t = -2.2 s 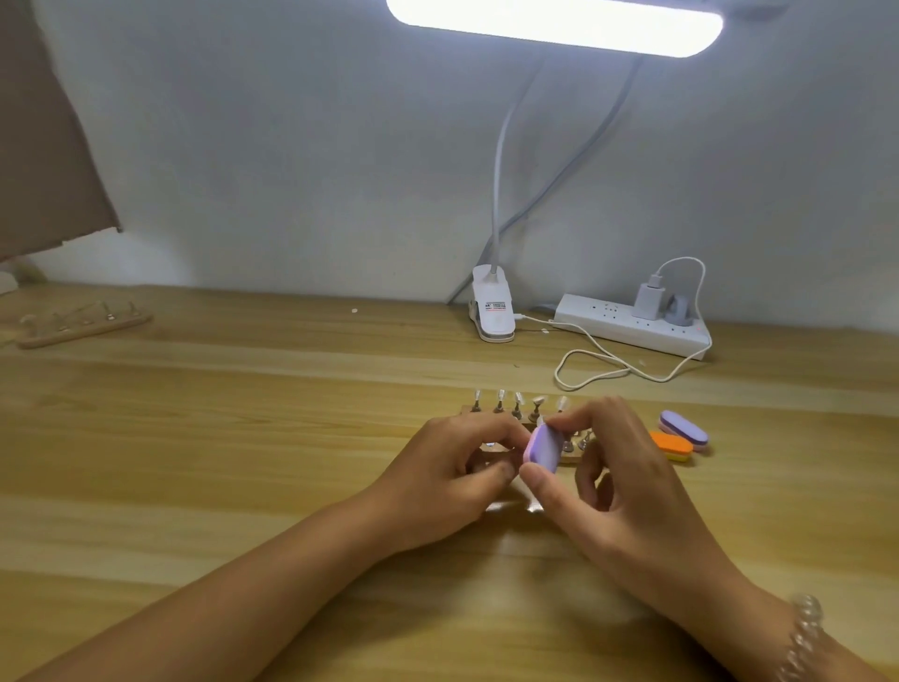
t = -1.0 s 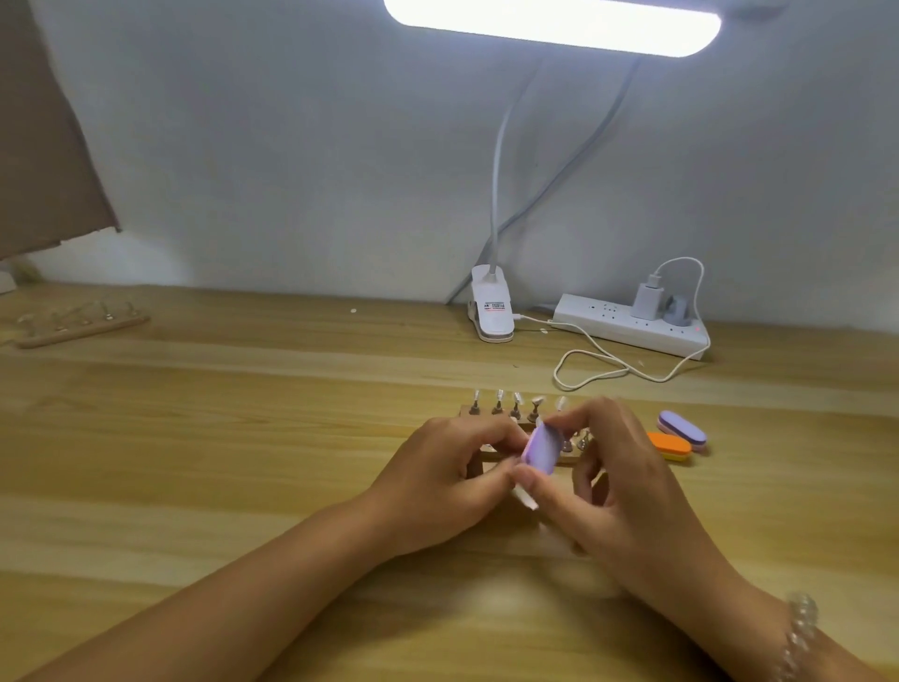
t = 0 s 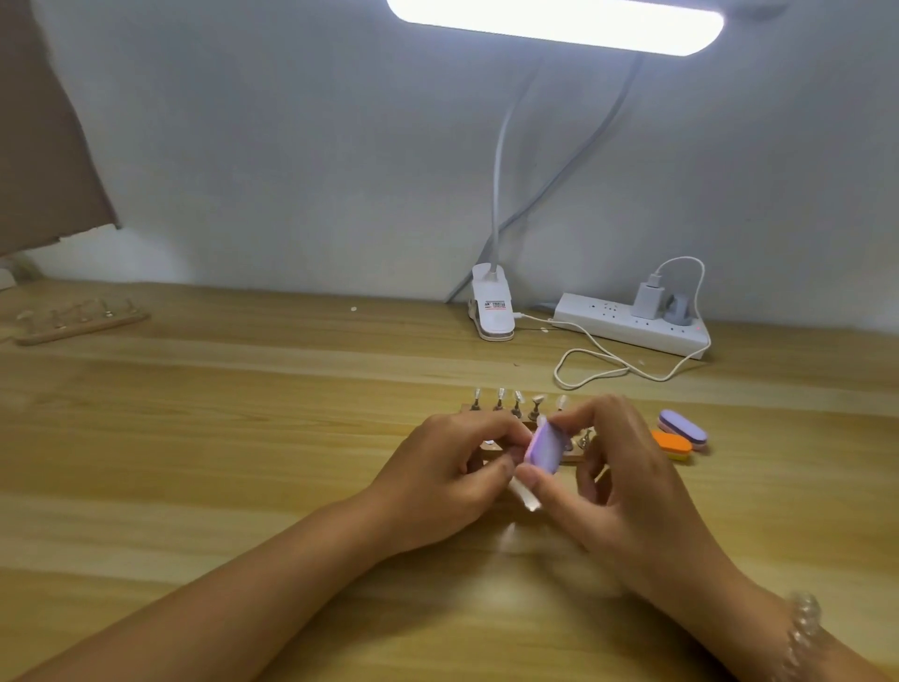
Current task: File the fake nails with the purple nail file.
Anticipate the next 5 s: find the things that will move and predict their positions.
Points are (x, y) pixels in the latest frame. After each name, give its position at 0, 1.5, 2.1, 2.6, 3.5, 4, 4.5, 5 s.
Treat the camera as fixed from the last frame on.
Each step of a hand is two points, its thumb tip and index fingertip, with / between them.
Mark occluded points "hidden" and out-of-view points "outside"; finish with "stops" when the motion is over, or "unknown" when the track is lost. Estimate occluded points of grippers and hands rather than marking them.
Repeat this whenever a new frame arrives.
purple and pink nail buffer: (546, 446) (532, 451) (532, 455) (569, 421) (534, 461) (555, 434) (540, 426) (544, 424)
fake nail on metal holder: (520, 453) (511, 441) (513, 442) (529, 434) (516, 445) (531, 446) stops
left hand: (516, 453)/(535, 459) (503, 439)/(526, 445) (507, 441)/(535, 448) (516, 434)/(537, 448) (517, 446)/(533, 458) (528, 457)/(538, 470) (529, 443)/(546, 467) (528, 446)/(546, 467)
right hand: (515, 474)/(549, 434) (505, 482)/(536, 428) (511, 488)/(536, 436) (545, 440)/(573, 414) (507, 496)/(538, 444) (532, 461)/(560, 431) (545, 423)/(527, 428) (537, 437)/(537, 416)

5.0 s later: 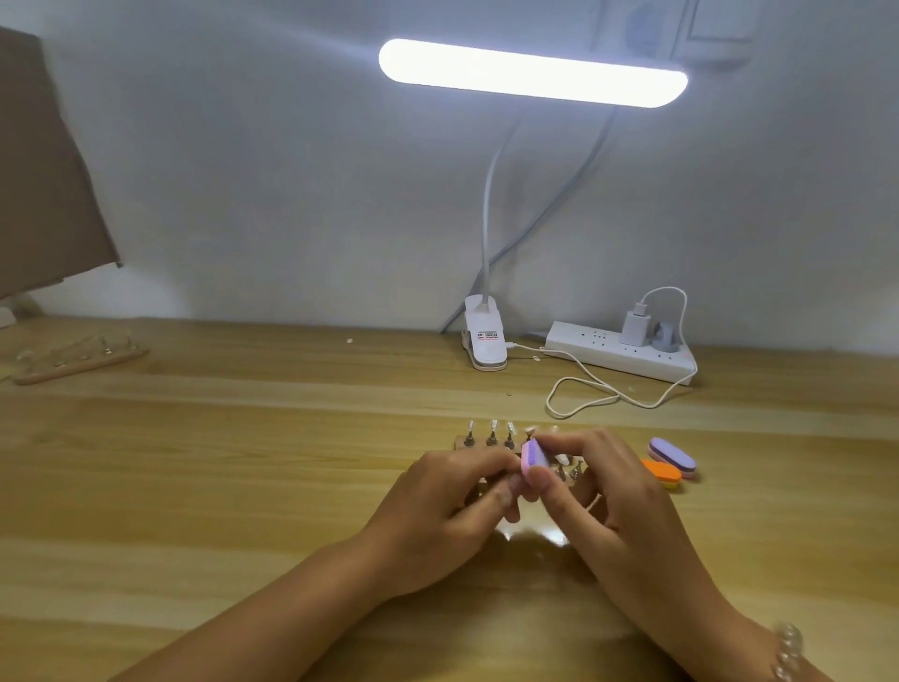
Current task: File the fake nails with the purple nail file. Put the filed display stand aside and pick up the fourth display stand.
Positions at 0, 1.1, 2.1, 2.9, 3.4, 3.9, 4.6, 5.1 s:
purple and pink nail buffer: (534, 458) (521, 477) (546, 455) (545, 455) (559, 441) (565, 464) (527, 531) (527, 531)
wooden nail display stand: (565, 478) (565, 478) (565, 478) (565, 478) (565, 478) (565, 478) (529, 483) (557, 491)
fake nail on metal holder: (517, 477) (506, 467) (528, 473) (522, 464) (534, 461) (464, 422) (476, 459) (501, 477)
left hand: (520, 479)/(538, 501) (507, 471)/(520, 488) (527, 487)/(539, 498) (510, 480)/(531, 475) (513, 480)/(529, 479) (469, 432)/(469, 429) (486, 459)/(485, 460) (488, 482)/(480, 459)
right hand: (527, 472)/(528, 449) (504, 503)/(527, 469) (535, 480)/(546, 448) (525, 472)/(545, 445) (544, 454)/(558, 435) (567, 466)/(563, 468) (583, 482)/(586, 465) (614, 499)/(616, 494)

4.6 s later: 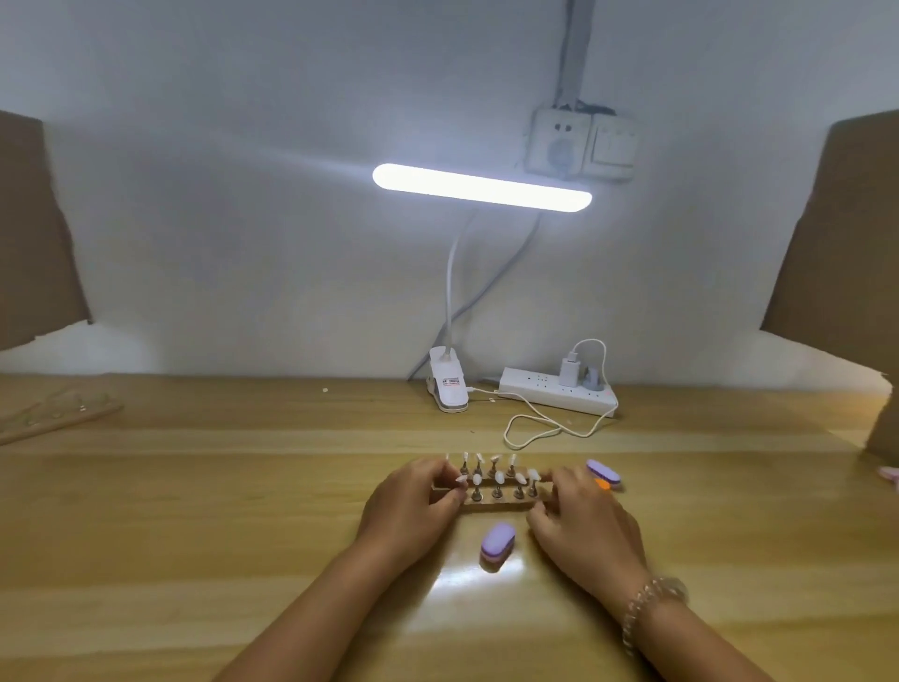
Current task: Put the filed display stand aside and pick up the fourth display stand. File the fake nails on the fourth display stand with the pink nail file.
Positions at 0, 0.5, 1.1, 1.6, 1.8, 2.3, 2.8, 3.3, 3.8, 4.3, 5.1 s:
purple and pink nail buffer: (497, 541) (497, 541) (498, 513) (700, 491) (719, 466) (716, 460) (643, 441) (549, 473) (544, 473) (548, 474) (522, 471)
wooden nail display stand: (499, 501) (520, 505) (809, 441) (803, 429) (803, 429) (784, 403) stops
wooden nail display stand: (480, 477) (480, 477) (480, 477) (480, 477) (480, 477) (480, 477) (480, 477) (480, 477) (484, 487) (481, 495) (484, 475)
fake nail on metal holder: (461, 481) (485, 489) (789, 416) (792, 405) (793, 401) (795, 390) (795, 390) (795, 390) hidden hidden hidden
fake nail on metal holder: (445, 466) (445, 466) (445, 466) (445, 466) (445, 466) (445, 466) (445, 466) (445, 466) (448, 474) (445, 478) (481, 493)
left hand: (462, 486)/(461, 488) (466, 503)/(459, 484) (515, 519)/(499, 512) (706, 482)/(685, 478) (730, 464)/(703, 468) (725, 461)/(704, 464) (659, 451)/(643, 444) (438, 497)/(409, 459) (453, 487)/(449, 475) (453, 485)/(442, 481) (485, 499)/(487, 500)
right hand: (538, 499)/(540, 485) (563, 508)/(564, 503) (805, 446)/(838, 464) (790, 425)/(823, 449) (790, 429)/(824, 445) (768, 417)/(788, 429) (651, 429)/(612, 448) (555, 453)/(552, 480) (514, 488)/(545, 472) (513, 487)/(545, 475) (511, 470)/(514, 489)

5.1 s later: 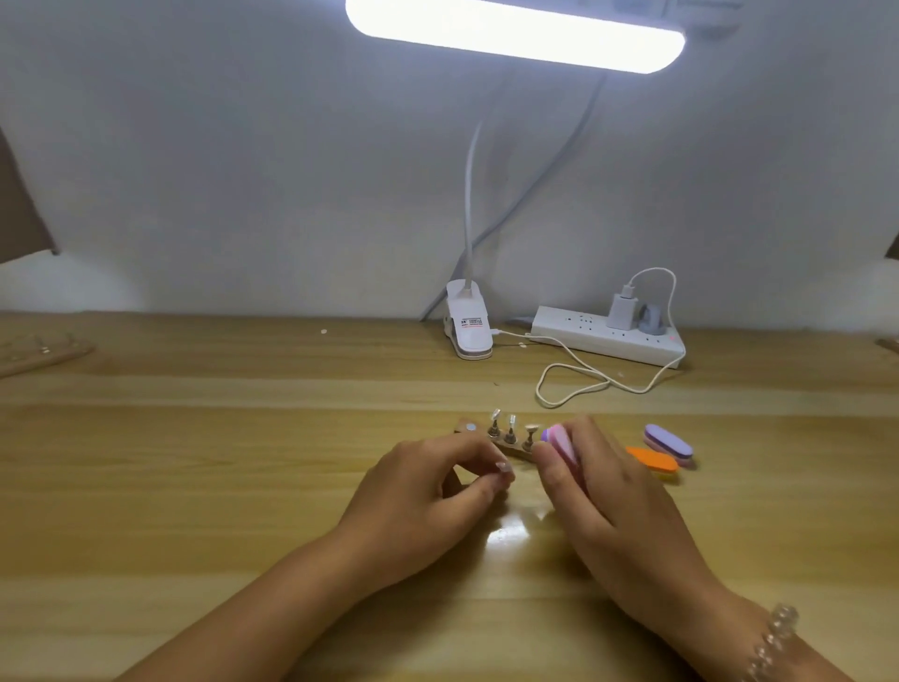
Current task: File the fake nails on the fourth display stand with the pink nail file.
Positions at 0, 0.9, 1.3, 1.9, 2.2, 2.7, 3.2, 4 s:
purple and pink nail buffer: (560, 444) (524, 483) (523, 489) (510, 493) (514, 489) (510, 504) (515, 502) (516, 482)
fake nail on metal holder: (503, 468) (497, 479) (498, 496) (482, 500) (486, 497) (485, 504) (494, 504) (489, 482)
left hand: (508, 478)/(511, 478) (498, 485)/(514, 468) (489, 507)/(503, 504) (478, 504)/(493, 499) (481, 501)/(491, 500) (485, 503)/(499, 498) (490, 506)/(502, 487) (479, 484)/(497, 490)
right hand: (546, 446)/(549, 469) (500, 521)/(510, 464) (503, 526)/(522, 486) (489, 524)/(519, 494) (495, 530)/(520, 495) (495, 538)/(519, 499) (496, 543)/(514, 491) (499, 519)/(515, 474)

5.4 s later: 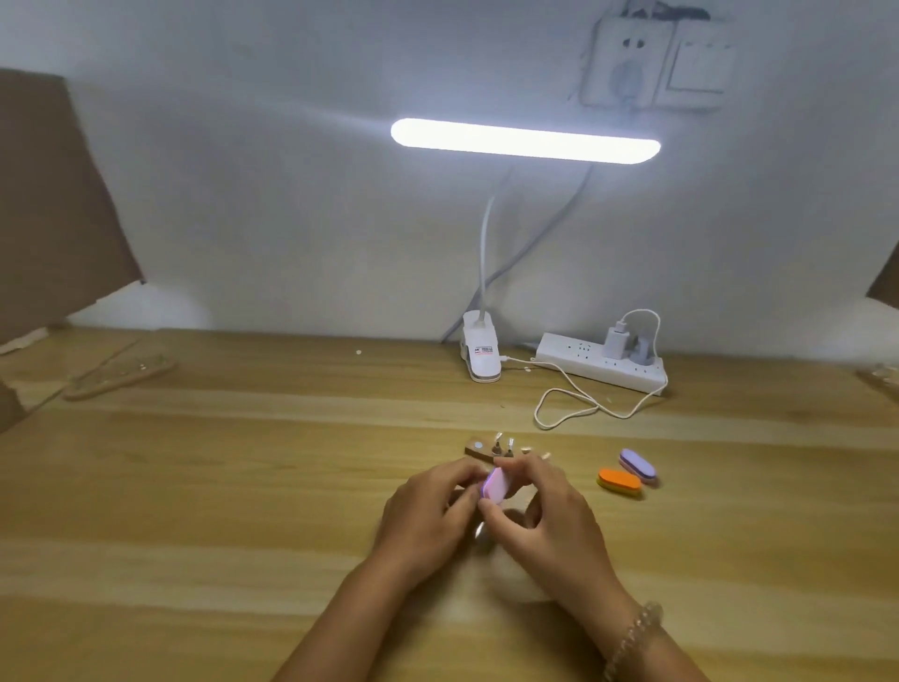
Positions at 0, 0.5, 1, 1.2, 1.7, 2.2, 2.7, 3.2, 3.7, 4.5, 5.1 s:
right hand: (483, 504)/(496, 480) (479, 515)/(498, 492) (481, 518)/(494, 494) (484, 512)/(498, 488) (496, 487)/(506, 471) (485, 510)/(493, 476) (483, 514)/(489, 479) (486, 500)/(497, 460) (485, 500)/(496, 470) (488, 504)/(501, 465) (488, 510)/(502, 477)

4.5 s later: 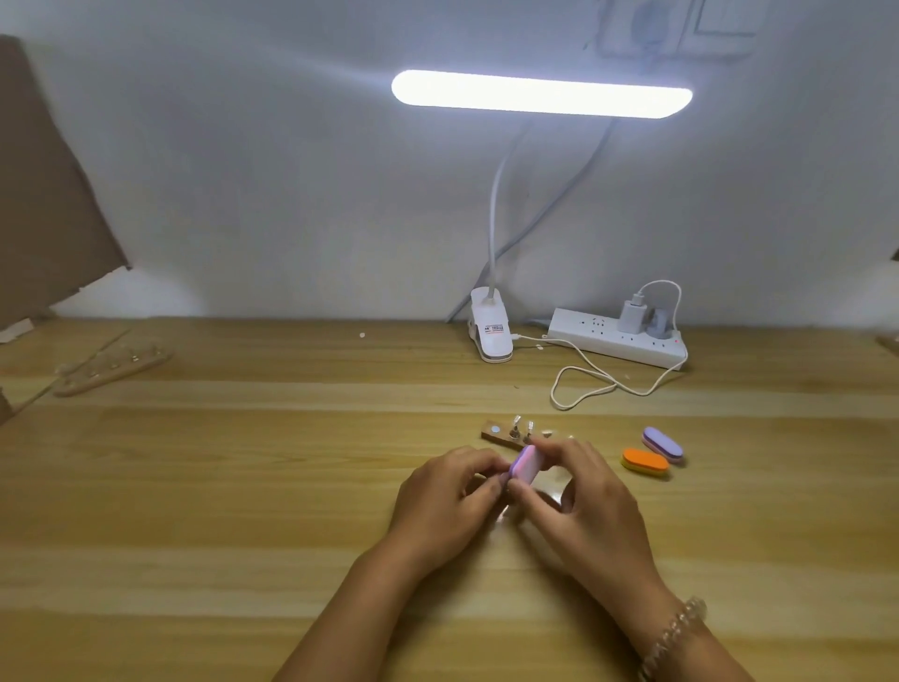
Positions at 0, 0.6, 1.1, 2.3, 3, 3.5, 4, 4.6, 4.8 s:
purple and pink nail buffer: (525, 464) (524, 472) (519, 471) (549, 455) (514, 485) (511, 491) (519, 470) (523, 468) (515, 478)
left hand: (502, 479)/(514, 465) (501, 474)/(516, 469) (501, 479)/(514, 469) (504, 479)/(518, 479) (506, 492)/(509, 487) (510, 488)/(508, 485) (506, 475)/(519, 472) (505, 482)/(513, 472) (504, 484)/(517, 462)
right hand: (511, 492)/(523, 450) (511, 498)/(525, 464) (508, 497)/(517, 452) (531, 474)/(548, 452) (501, 508)/(517, 483) (501, 518)/(513, 484) (508, 496)/(515, 453) (509, 491)/(519, 446) (502, 504)/(507, 451)

